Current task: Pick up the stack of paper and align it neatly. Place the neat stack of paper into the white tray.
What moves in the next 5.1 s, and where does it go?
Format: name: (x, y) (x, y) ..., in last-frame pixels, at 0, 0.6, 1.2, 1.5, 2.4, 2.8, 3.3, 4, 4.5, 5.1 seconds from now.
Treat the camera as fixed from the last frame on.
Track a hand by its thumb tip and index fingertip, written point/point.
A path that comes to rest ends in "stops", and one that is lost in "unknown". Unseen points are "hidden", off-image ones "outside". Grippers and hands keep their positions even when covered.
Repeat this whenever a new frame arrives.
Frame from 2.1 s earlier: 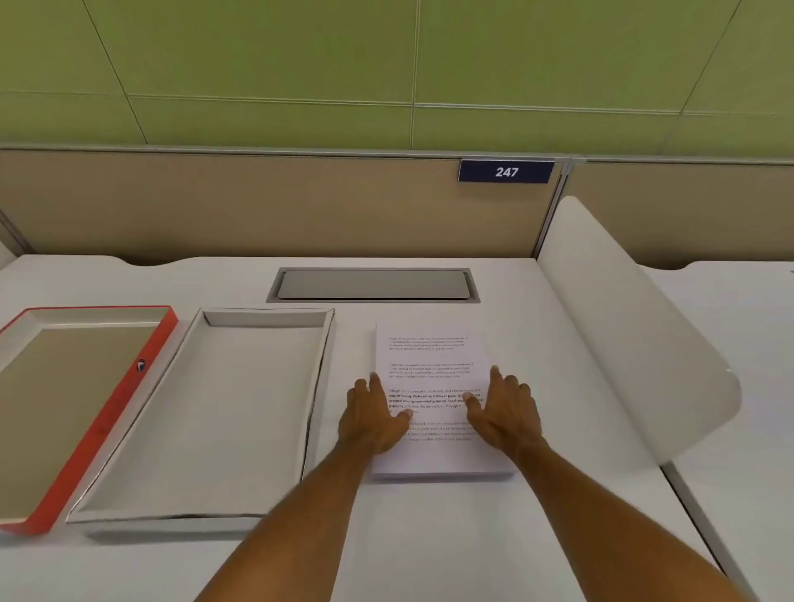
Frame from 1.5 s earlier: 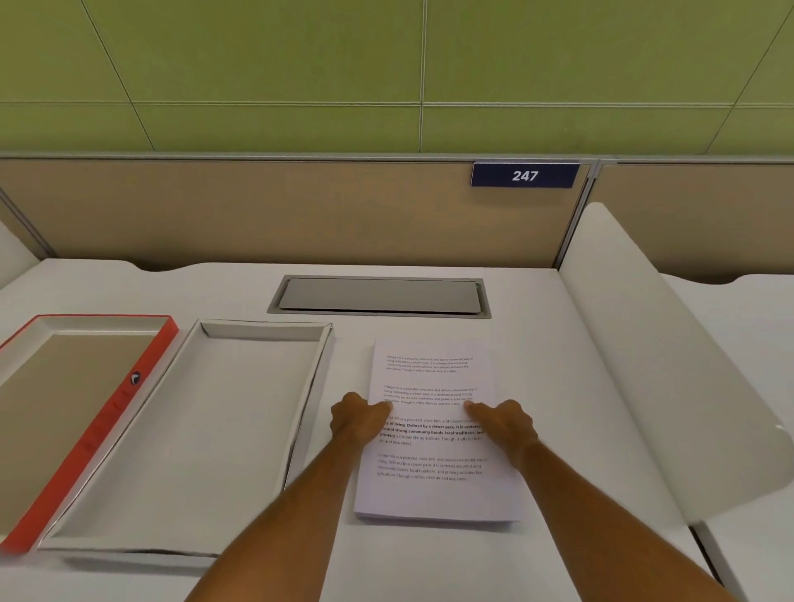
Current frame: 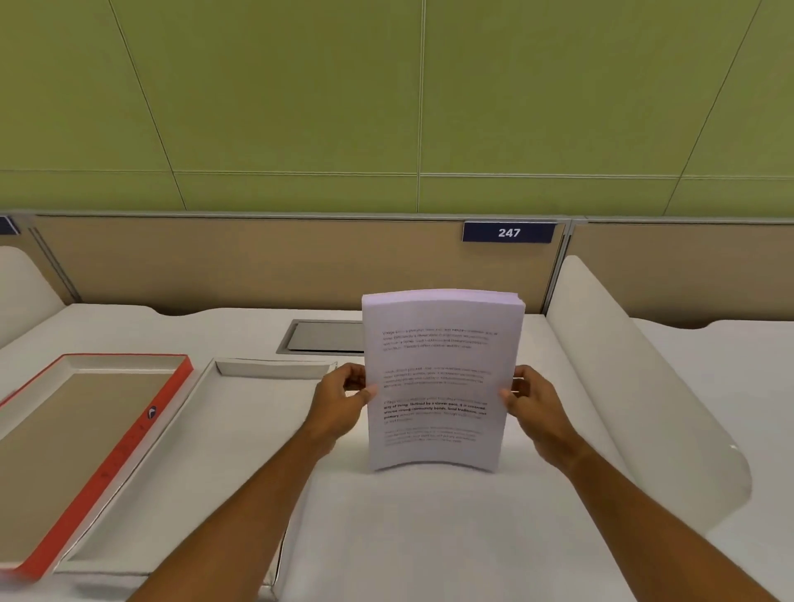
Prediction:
stack of printed paper: (439, 385) (440, 395) (441, 393) (440, 392) (438, 394) (412, 385) (278, 408) (229, 449) (226, 453) (214, 452)
left hand: (373, 386)/(372, 382) (384, 307)/(380, 337) (365, 292)/(397, 324) (373, 369)/(373, 352) (374, 395)/(366, 386) (336, 376)/(335, 366) (218, 390)/(220, 392) (192, 426)/(176, 425) (197, 397)/(197, 414) (181, 370)/(210, 404)
right hand: (503, 392)/(496, 383) (511, 301)/(487, 332) (520, 302)/(488, 328) (502, 371)/(497, 358) (497, 404)/(494, 397) (475, 375)/(467, 372) (342, 385)/(341, 398) (285, 428)/(287, 432) (285, 435)/(287, 432) (264, 423)/(262, 434)

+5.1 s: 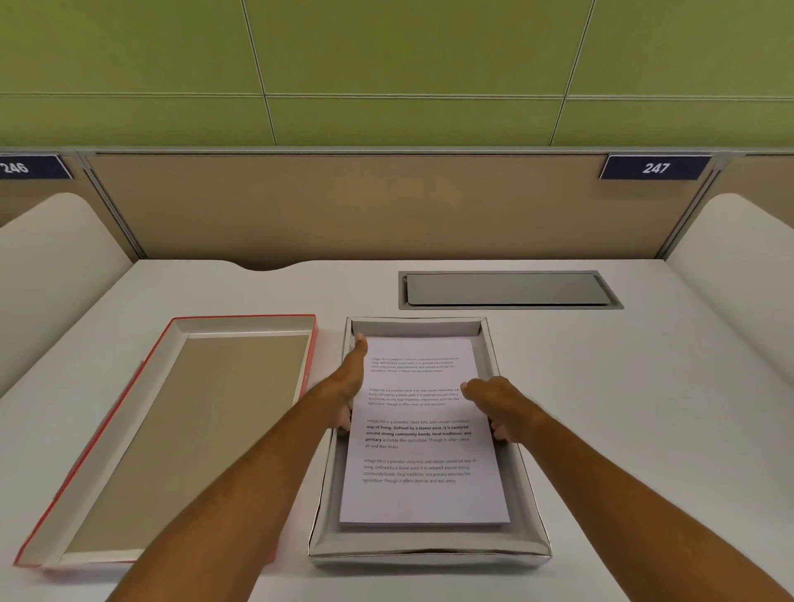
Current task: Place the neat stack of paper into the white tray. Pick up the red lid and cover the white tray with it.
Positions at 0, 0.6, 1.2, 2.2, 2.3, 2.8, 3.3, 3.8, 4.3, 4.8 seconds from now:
stack of printed paper: (421, 422) (420, 424) (420, 423) (417, 438) (417, 438) (417, 438) (417, 438) (417, 438) (417, 438) hidden
red box lid: (207, 428) (207, 428) (207, 428) (207, 428) (207, 428) (213, 422) (244, 361) (310, 344) (400, 368) (430, 400)
left hand: (361, 335)/(378, 368) (352, 341)/(365, 392) (386, 366)/(363, 385) (328, 458)/(274, 401) (314, 457)/(269, 403) (273, 444)/(272, 442) (173, 290)/(173, 298) (147, 323)/(170, 326) (274, 363)/(286, 372) (332, 418)/(327, 427)
right hand: (466, 388)/(466, 401) (490, 357)/(490, 406) (456, 374)/(473, 398) (357, 462)/(390, 377) (350, 459)/(387, 375) (324, 432)/(371, 367) (325, 370)/(346, 352) (384, 375)/(374, 375) (495, 386)/(483, 384) (529, 413)/(519, 407)

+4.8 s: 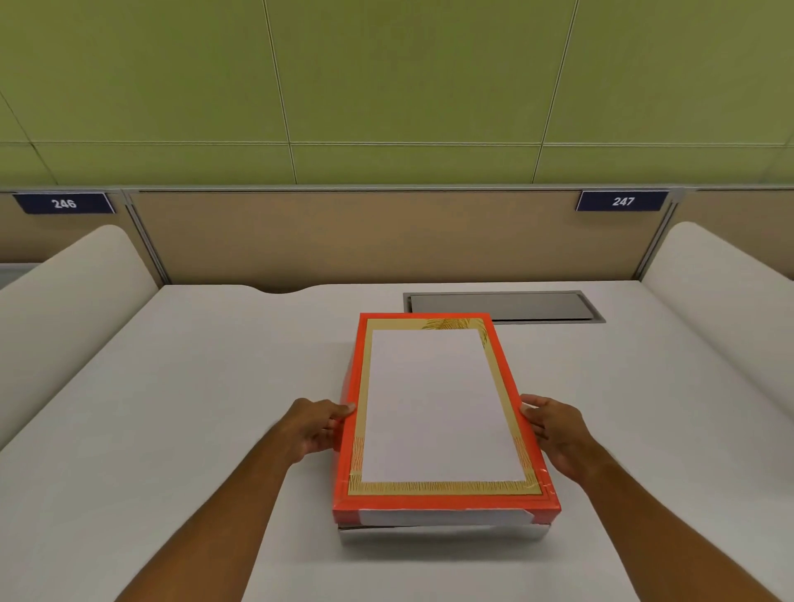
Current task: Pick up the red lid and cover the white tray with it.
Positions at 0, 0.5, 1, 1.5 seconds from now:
red box lid: (437, 402) (435, 412) (433, 416) (433, 420)
right hand: (525, 405)/(517, 401) (518, 410)/(509, 413) (511, 404)/(514, 408) (510, 409)/(512, 410)

